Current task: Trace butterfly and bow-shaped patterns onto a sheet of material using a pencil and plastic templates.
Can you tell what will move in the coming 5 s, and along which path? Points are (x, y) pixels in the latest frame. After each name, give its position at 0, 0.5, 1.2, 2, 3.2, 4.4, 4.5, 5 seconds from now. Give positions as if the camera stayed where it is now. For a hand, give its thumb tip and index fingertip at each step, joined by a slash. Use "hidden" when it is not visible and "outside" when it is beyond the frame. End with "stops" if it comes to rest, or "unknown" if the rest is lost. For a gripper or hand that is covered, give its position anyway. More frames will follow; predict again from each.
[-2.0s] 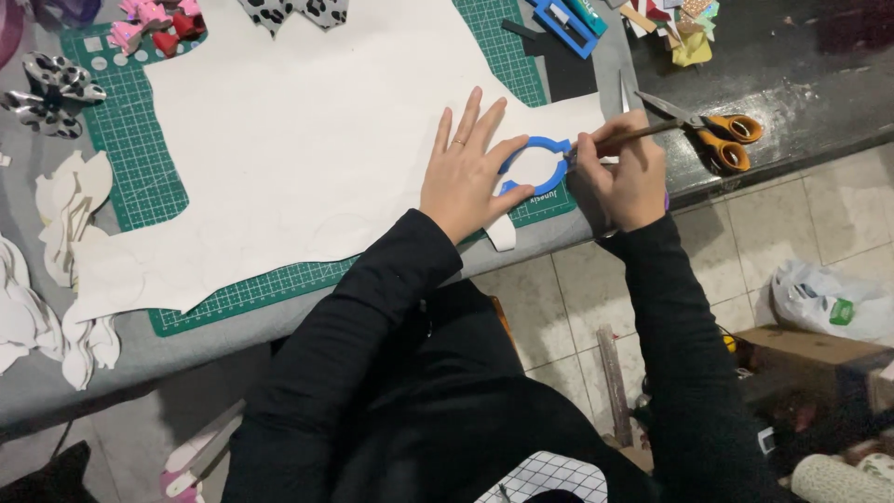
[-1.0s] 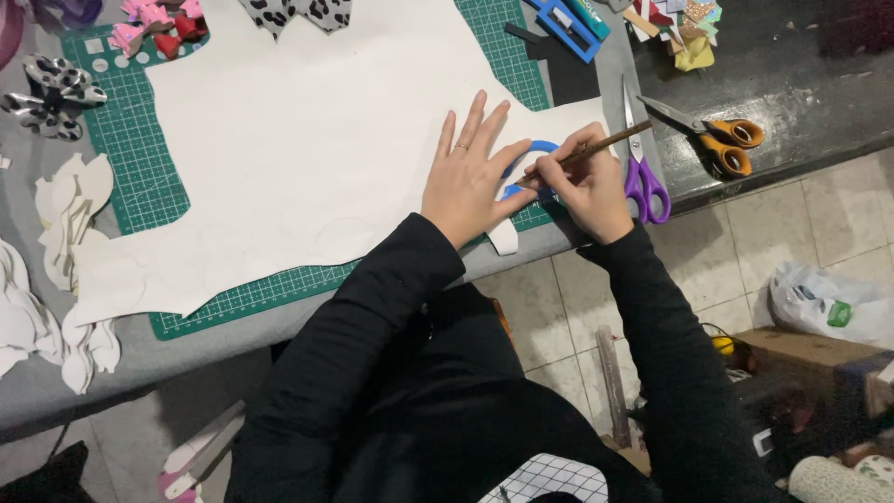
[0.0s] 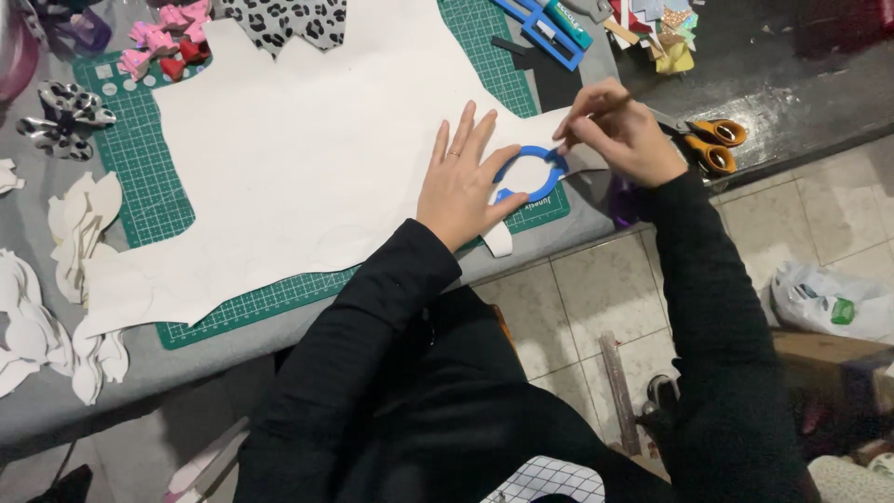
brown pencil: (584, 117) (597, 159) outside outside (446, 216) (438, 210) stops
blue plastic bow template: (499, 184) (505, 189) outside outside stops
yellow plastic bow template: hidden hidden outside outside (358, 228) (353, 223) stops
left hand: (526, 199)/(515, 151) (468, 347)/(476, 293) (288, 375)/(277, 374) (282, 303)/(255, 275) (350, 258)/(313, 220) stops
right hand: (573, 129)/(575, 115) (570, 178)/(567, 142) outside (646, 5)/outside (418, 223)/(397, 188) (403, 221)/(392, 189) stops

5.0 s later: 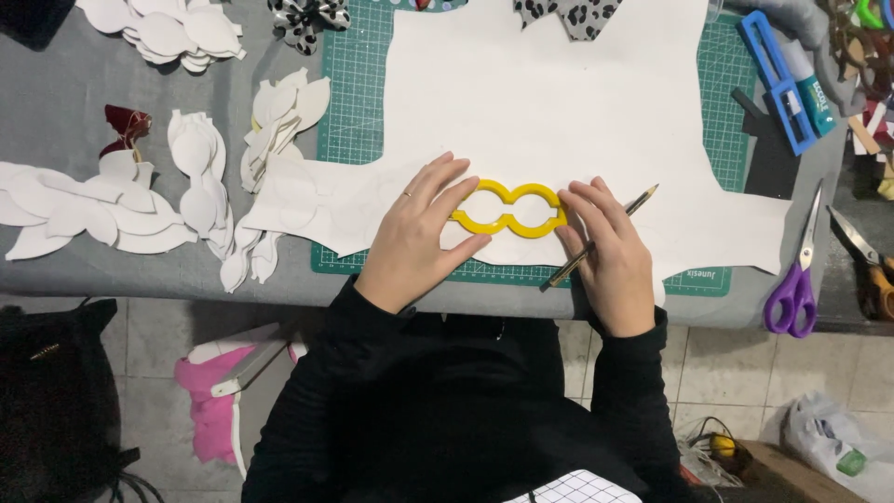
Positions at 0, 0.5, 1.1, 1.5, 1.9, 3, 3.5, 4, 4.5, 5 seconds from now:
brown pencil: (601, 238) (598, 237) (636, 219) (548, 203) (530, 210) (550, 156) (562, 154) (541, 190) (543, 206) (563, 235)
yellow plastic bow template: (507, 210) (504, 209) (502, 209) (492, 214) (482, 213) (497, 210) (501, 211) (493, 212) (496, 215) (501, 213)
right hand: (556, 228)/(564, 194) (555, 230)/(561, 195) (585, 207)/(602, 197) (496, 195)/(518, 196) (478, 200)/(500, 199) (507, 186)/(530, 178) (521, 179)/(541, 172) (490, 191)/(512, 188) (493, 196)/(511, 194) (513, 210)/(534, 213)

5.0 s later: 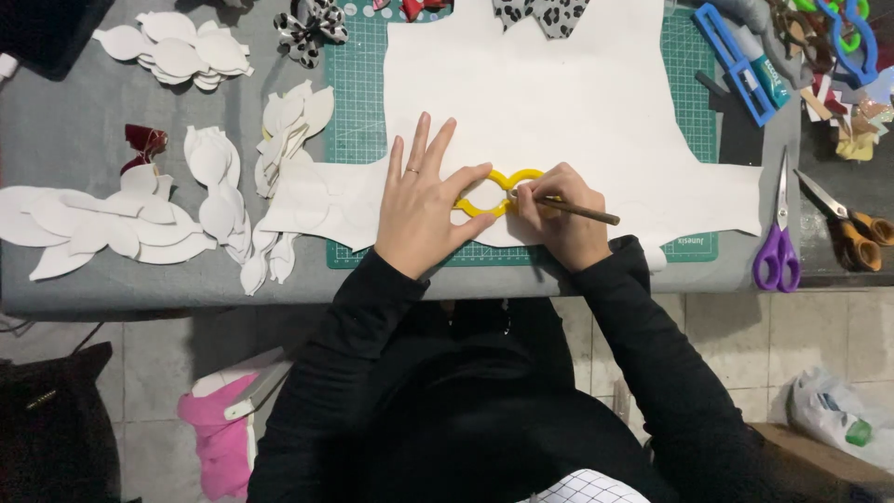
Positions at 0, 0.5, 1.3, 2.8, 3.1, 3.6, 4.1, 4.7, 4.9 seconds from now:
brown pencil: (564, 207) (586, 179) (607, 191) (596, 136) (627, 149) (686, 245) (675, 216) stops
yellow plastic bow template: (506, 194) (508, 193) (509, 194) (509, 193) (509, 192) (579, 220) (586, 201) stops
left hand: (489, 220)/(486, 177) (492, 220)/(489, 174) (492, 219)/(490, 174) (493, 218)/(490, 172) (491, 220)/(490, 170) (552, 238)/(557, 192) (566, 230)/(564, 176) (559, 226)/(555, 182) (557, 226)/(555, 182)
right hand: (516, 190)/(536, 190) (537, 173)/(556, 175) (567, 180)/(588, 184) (558, 168)/(575, 160) (579, 169)/(591, 159) (647, 226)/(648, 195) (630, 223)/(635, 188) stops

